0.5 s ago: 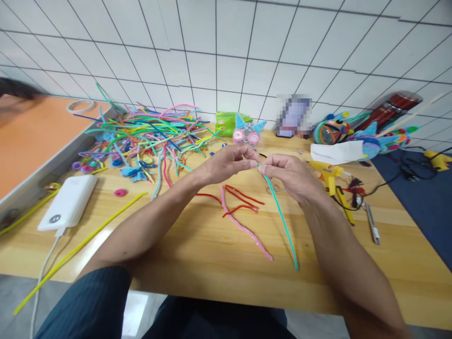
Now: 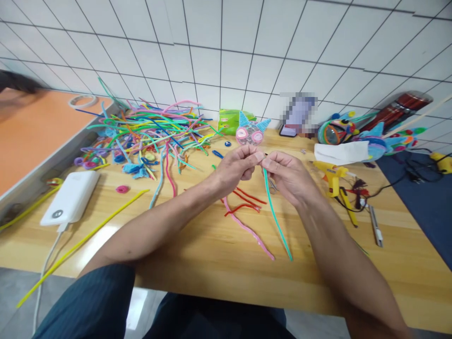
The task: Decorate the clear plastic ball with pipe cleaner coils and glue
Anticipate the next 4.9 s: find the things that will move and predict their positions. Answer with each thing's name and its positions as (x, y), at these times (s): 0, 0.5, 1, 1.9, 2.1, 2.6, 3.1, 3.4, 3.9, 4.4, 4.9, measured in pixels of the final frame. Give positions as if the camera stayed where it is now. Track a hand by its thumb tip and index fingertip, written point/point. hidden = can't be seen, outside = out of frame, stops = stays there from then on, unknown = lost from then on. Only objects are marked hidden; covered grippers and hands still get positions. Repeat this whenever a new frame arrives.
teal pipe cleaner with coiled end: (273, 213) (280, 217) (278, 219) (274, 213) (266, 213) (279, 211) (265, 211) (281, 213) (269, 211) (293, 219) (268, 210)
left hand: (274, 153)/(257, 161) (277, 161)/(260, 162) (276, 163)/(260, 164) (274, 158)/(258, 162) (268, 154)/(257, 162) (273, 161)/(259, 163) (265, 153)/(257, 162) (274, 160)/(261, 162) (269, 157)/(258, 163) (271, 157)/(261, 163) (269, 151)/(254, 164)

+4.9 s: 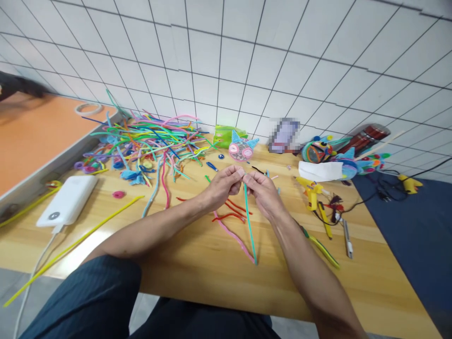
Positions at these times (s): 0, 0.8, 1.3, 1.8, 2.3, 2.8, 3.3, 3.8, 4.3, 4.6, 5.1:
teal pipe cleaner with coiled end: (249, 220) (249, 225) (255, 222) (268, 221) (260, 205) (258, 209) (268, 217) (255, 209) (265, 215) (266, 223) (241, 209)
left hand: (250, 171)/(240, 179) (250, 177)/(243, 179) (265, 172)/(253, 179) (272, 171)/(258, 175) (259, 159)/(254, 169) (262, 163)/(254, 169) (262, 160)/(254, 170) (263, 164)/(254, 171) (261, 161)/(256, 171) (265, 170)/(255, 174) (260, 163)/(252, 172)
right hand: (242, 175)/(246, 184) (243, 177)/(250, 187) (256, 178)/(258, 185) (262, 173)/(267, 183) (258, 166)/(260, 176) (255, 167)/(259, 176) (260, 167)/(264, 178) (255, 168)/(261, 179) (257, 171)/(260, 179) (256, 173)/(262, 183) (253, 170)/(258, 180)

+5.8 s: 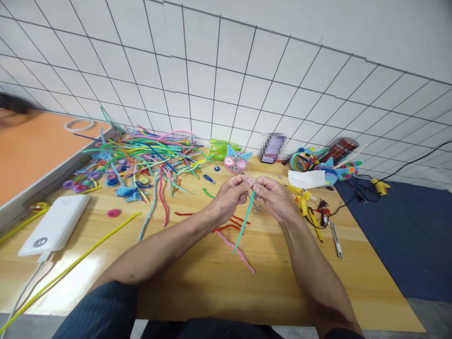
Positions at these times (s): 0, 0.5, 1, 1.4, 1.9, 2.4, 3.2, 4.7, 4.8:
teal pipe cleaner with coiled end: (246, 218) (272, 240) (246, 219) (256, 222) (247, 218) (264, 229) (244, 216) (271, 232) (266, 231)
left hand: (260, 180)/(251, 187) (260, 183)/(254, 189) (261, 182)/(252, 188) (261, 182)/(253, 188) (261, 183)/(253, 189) (260, 180)/(254, 188) (258, 183)/(250, 187) (262, 189)/(255, 190) (262, 188)/(254, 191)
right hand: (252, 184)/(254, 192) (258, 187)/(258, 193) (254, 188)/(256, 193) (256, 187)/(257, 194) (253, 189)/(254, 194) (258, 190)/(259, 194) (248, 186)/(253, 193) (256, 194)/(257, 198) (255, 194)/(255, 197)

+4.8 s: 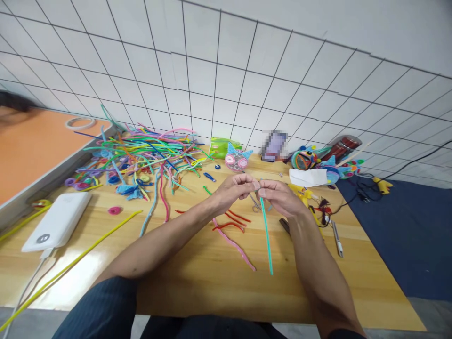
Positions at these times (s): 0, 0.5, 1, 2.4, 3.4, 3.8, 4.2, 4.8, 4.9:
teal pipe cleaner with coiled end: (267, 229) (247, 210) (258, 215) (246, 210) (260, 210) (255, 216) (267, 228) (267, 205) (274, 207)
left hand: (263, 186)/(255, 189) (256, 177)/(249, 183) (261, 183)/(252, 187) (256, 179)/(249, 184) (255, 181)/(249, 185) (258, 187)/(255, 191) (270, 202)/(262, 203) (240, 183)/(232, 187) (243, 188)/(234, 190)
right hand: (256, 192)/(256, 195) (250, 186)/(254, 190) (254, 188)/(254, 189) (249, 187)/(251, 189) (250, 188)/(256, 189) (253, 192)/(259, 195) (261, 203)/(267, 207) (297, 221)/(270, 204) (313, 220)/(276, 208)

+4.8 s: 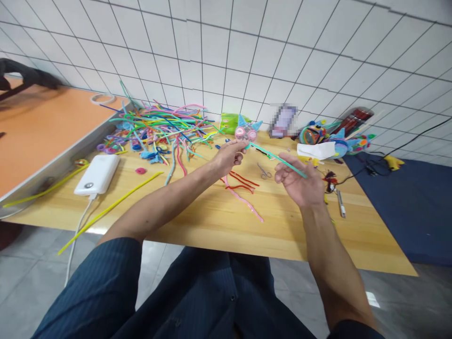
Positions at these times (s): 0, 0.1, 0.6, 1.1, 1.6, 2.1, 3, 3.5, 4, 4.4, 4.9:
teal pipe cleaner with coiled end: (277, 158) (284, 159) (310, 164) (309, 163) (273, 178) (271, 179) (260, 183) (256, 181) hidden hidden hidden
left hand: (251, 143)/(244, 148) (254, 147)/(245, 151) (247, 165)/(244, 164) (232, 162)/(237, 158) (252, 221)/(244, 219) (227, 173)/(227, 179) (191, 152)/(196, 150) (206, 145)/(208, 148) (216, 158)/(220, 160) (204, 149)/(208, 151) (186, 123)/(189, 117)
right hand: (304, 161)/(279, 157) (319, 158)/(285, 159) (310, 159)/(305, 162) (305, 158)/(304, 160) (269, 172)/(266, 176) (268, 177)/(265, 179) (263, 180)/(262, 178) (257, 180)/(257, 179) (227, 171)/(227, 168) (226, 171)/(226, 169) (233, 174)/(232, 172)

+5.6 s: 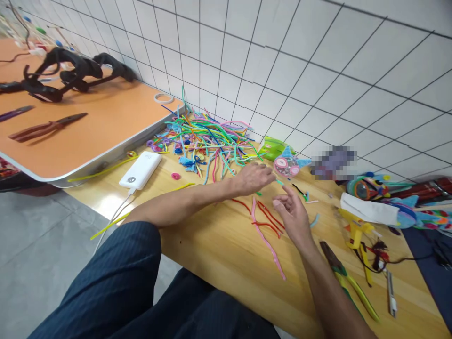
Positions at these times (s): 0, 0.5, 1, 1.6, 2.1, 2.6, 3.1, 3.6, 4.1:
teal pipe cleaner: (277, 182) (287, 220) (292, 233) (288, 240) (287, 249) (303, 265) (295, 256) (285, 252) (279, 249)
left hand: (268, 178)/(268, 179) (279, 216)/(274, 215) (277, 217)/(278, 218) (303, 218)/(292, 213) (302, 231)/(289, 230) (323, 239)/(304, 244) (318, 220)/(300, 233) (315, 220)/(293, 233) (315, 222)/(290, 231)
right hand: (275, 200)/(279, 187) (289, 222)/(291, 217) (329, 268)/(337, 272) (330, 236)/(326, 237) (324, 228)/(320, 228) (309, 223)/(304, 224) (311, 216)/(304, 216) (306, 215)/(301, 214) (305, 215)/(299, 213)

